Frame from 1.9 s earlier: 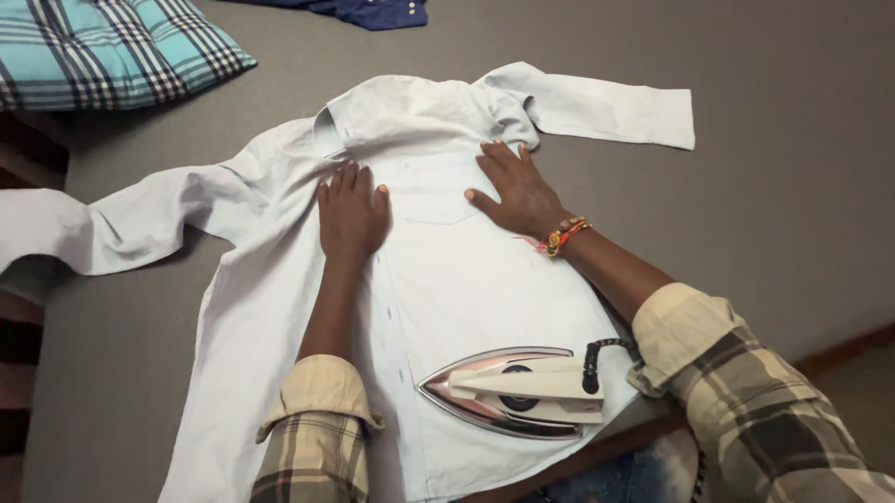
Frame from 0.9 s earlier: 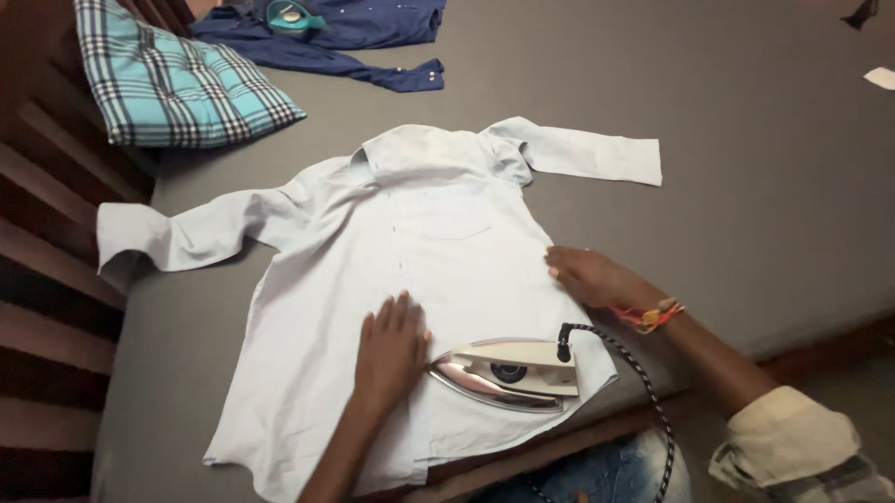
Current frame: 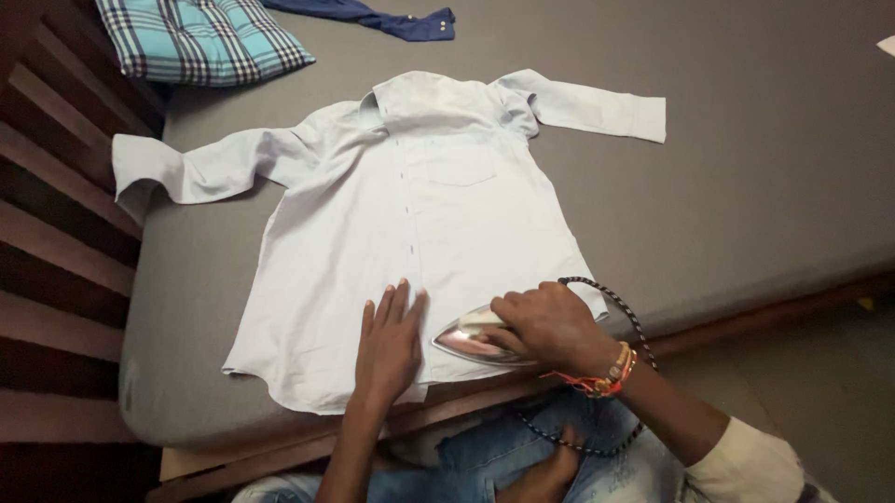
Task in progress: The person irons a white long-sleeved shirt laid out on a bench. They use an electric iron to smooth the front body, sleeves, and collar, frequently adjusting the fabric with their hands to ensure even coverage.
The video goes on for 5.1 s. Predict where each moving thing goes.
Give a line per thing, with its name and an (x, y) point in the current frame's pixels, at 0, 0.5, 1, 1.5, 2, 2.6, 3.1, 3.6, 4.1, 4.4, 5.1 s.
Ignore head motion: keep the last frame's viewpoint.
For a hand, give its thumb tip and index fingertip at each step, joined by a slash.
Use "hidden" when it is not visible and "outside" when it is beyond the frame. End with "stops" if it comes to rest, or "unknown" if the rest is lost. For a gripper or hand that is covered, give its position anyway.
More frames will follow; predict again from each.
white and chrome electric iron: (501, 335) (497, 311) (498, 331) (497, 292) (480, 243) (492, 350) (477, 331) (597, 280) (529, 302) (476, 309) (462, 222)
left hand: (412, 330)/(417, 290) (420, 324)/(417, 294) (421, 326)/(412, 293) (428, 334)/(412, 297) (426, 335)/(420, 300) (424, 304)/(413, 278) (438, 293)/(432, 265) (464, 308)/(454, 280) (442, 290)/(434, 262) (433, 290)/(426, 265) (473, 304)/(440, 272)
right hand: (482, 337)/(508, 319) (472, 298)/(502, 289) (477, 332)/(509, 313) (475, 278)/(505, 269) (457, 217)/(485, 217) (471, 326)/(495, 319) (463, 286)/(459, 305) (598, 235)/(595, 258) (524, 265)/(514, 277) (457, 265)/(461, 290) (445, 176)/(456, 203)

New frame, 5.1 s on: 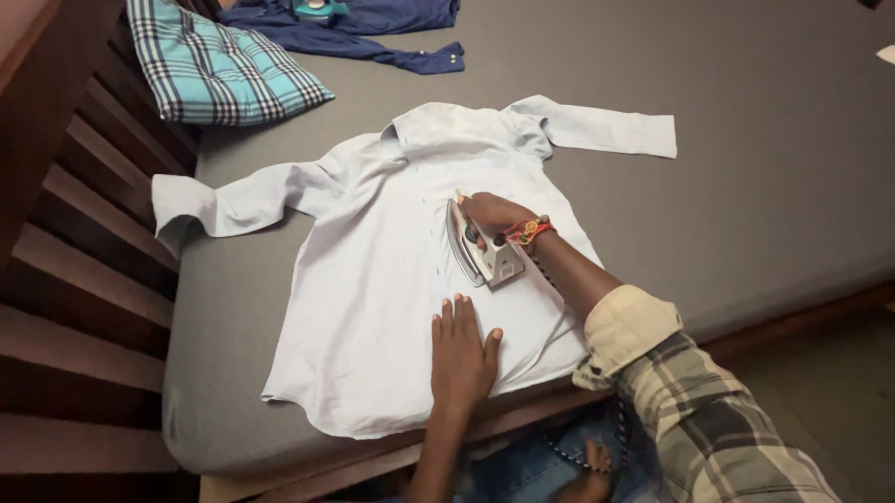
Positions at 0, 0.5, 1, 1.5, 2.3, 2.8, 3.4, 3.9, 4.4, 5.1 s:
white and chrome electric iron: (480, 246) (498, 300) (517, 285) (589, 258) (538, 363) (501, 329) (526, 321) (512, 314) (502, 322) (503, 326)
left hand: (497, 330)/(463, 299) (487, 324)/(448, 294) (491, 326)/(448, 294) (500, 335)/(461, 298) (463, 320)/(452, 295) (470, 308)/(459, 286) (547, 301)/(520, 302) (540, 305)/(518, 302) (536, 324)/(509, 309) (542, 316)/(512, 315)
right hand: (463, 203)/(474, 229) (480, 263)/(491, 284) (503, 242)/(512, 265) (583, 211)/(591, 244) (542, 313)/(530, 327) (543, 311)/(527, 315) (607, 266)/(621, 276) (518, 142)/(522, 145) (509, 135)/(528, 130) (434, 175)/(403, 163)

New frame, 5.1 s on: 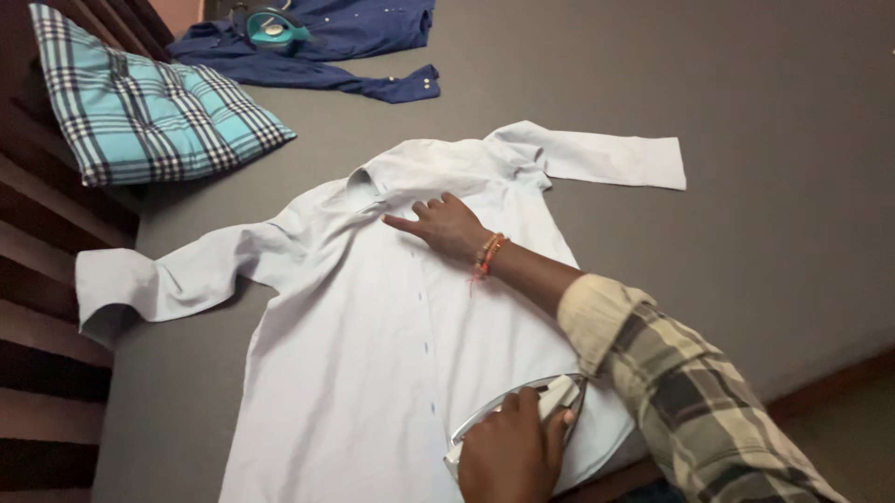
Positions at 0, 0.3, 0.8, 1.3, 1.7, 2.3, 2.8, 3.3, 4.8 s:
white and chrome electric iron: (520, 426) (516, 429) (523, 431) (515, 431) (512, 426) (527, 417) (532, 418) (530, 426) (502, 389)
left hand: (568, 414)/(530, 408) (579, 418)/(537, 401) (586, 417)/(539, 410) (576, 418)/(531, 413) (572, 416)/(530, 409) (561, 399)/(531, 402) (550, 386)/(516, 397) (560, 399)/(518, 400) (520, 352)/(491, 355)
right hand: (424, 226)/(386, 216) (393, 188)/(382, 182) (390, 187)/(376, 143) (490, 179)/(504, 152) (502, 258)/(509, 213) (589, 359)/(590, 313) (646, 403)/(647, 357) (663, 408)/(666, 363) (660, 414)/(671, 378)

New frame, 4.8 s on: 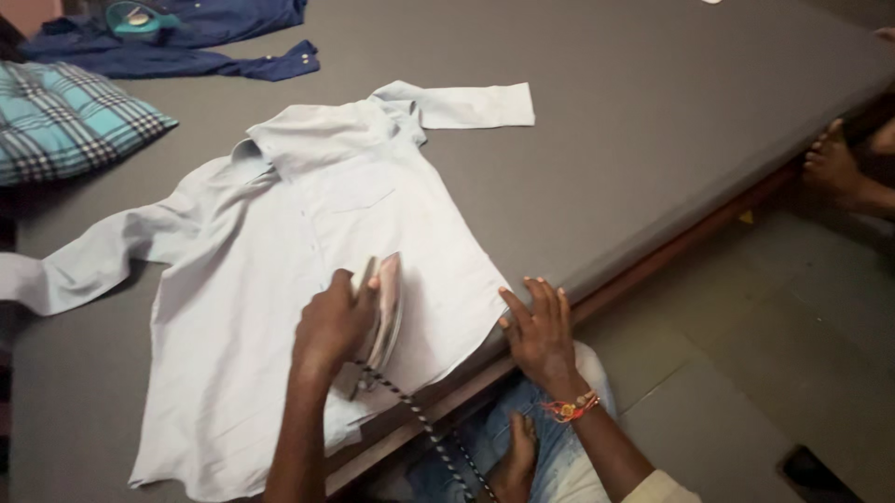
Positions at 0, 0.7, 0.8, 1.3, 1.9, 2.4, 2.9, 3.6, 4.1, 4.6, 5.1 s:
white and chrome electric iron: (366, 321) (396, 327) (413, 319) (458, 293) (403, 250) (356, 246) (397, 275) (472, 313) (417, 347) (394, 358) (389, 325)
left hand: (374, 286)/(357, 297) (409, 288)/(391, 301) (427, 282)/(409, 295) (475, 250)/(456, 266) (408, 206)/(392, 220) (354, 200)/(339, 215) (411, 232)/(393, 244) (499, 281)/(479, 290) (439, 302)/(420, 320) (401, 320)/(386, 333) (389, 274)/(382, 298)
right hand: (502, 318)/(505, 287) (515, 319)/(511, 292) (513, 319)/(510, 293) (513, 322)/(509, 295) (513, 324)/(512, 297) (514, 323)/(513, 296) (517, 319)/(515, 292) (546, 320)/(543, 281) (499, 317)/(507, 292) stops

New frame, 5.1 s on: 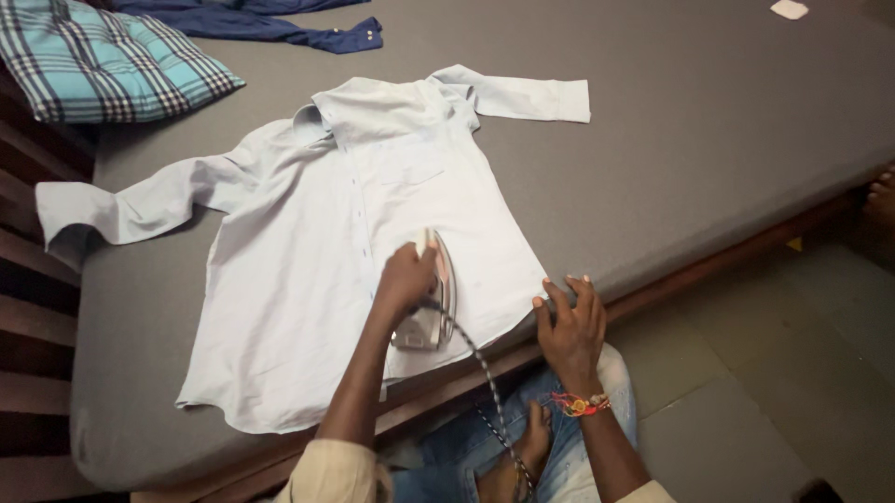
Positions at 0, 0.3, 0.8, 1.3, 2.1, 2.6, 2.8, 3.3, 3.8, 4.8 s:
white and chrome electric iron: (425, 293) (410, 268) (419, 300) (428, 335) (470, 310) (511, 299) (496, 303) (444, 331) (489, 313) (405, 257)
left hand: (432, 244)/(422, 267) (402, 216)/(397, 240) (417, 251)/(410, 272) (430, 284)/(420, 310) (499, 288)/(481, 286) (548, 269)/(520, 274) (530, 272)/(504, 277) (475, 308)/(450, 314) (521, 282)/(493, 292) (419, 215)/(400, 238)
right hand: (536, 302)/(548, 283) (536, 303)/(549, 284) (538, 302)/(550, 283) (535, 295)/(551, 280) (562, 310)/(566, 280) (558, 309)/(574, 278) (552, 304)/(559, 276) (538, 307)/(546, 281) (536, 286)/(552, 282) (533, 267)/(552, 253)

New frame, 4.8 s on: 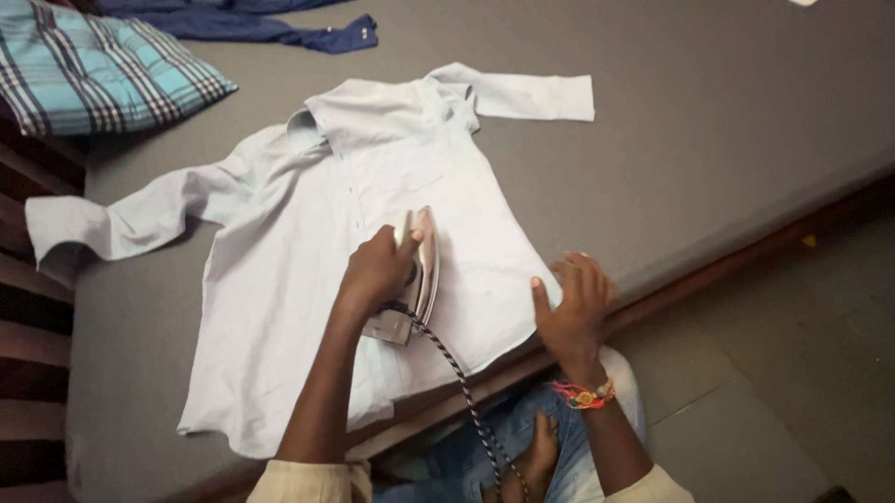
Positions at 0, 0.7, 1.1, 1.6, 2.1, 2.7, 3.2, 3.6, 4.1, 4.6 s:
white and chrome electric iron: (404, 277) (394, 245) (390, 213) (385, 175) (383, 177) (404, 231) (424, 247) (425, 208) (418, 175) (415, 176)
left hand: (417, 234)/(399, 257) (396, 195)/(383, 214) (390, 165)/(382, 188) (381, 126)/(375, 151) (381, 127)/(373, 150) (410, 180)/(397, 203) (434, 198)/(422, 223) (431, 158)/(416, 178) (420, 127)/(408, 148) (421, 126)/(410, 148)
right hand: (535, 283)/(554, 268) (501, 278)/(512, 260) (500, 278)/(512, 260) (496, 281)/(508, 265) (496, 282)/(508, 266) (505, 280)/(517, 263) (519, 272)/(525, 271) (520, 275)/(524, 274) (516, 278)/(519, 278) (509, 280)/(514, 280)

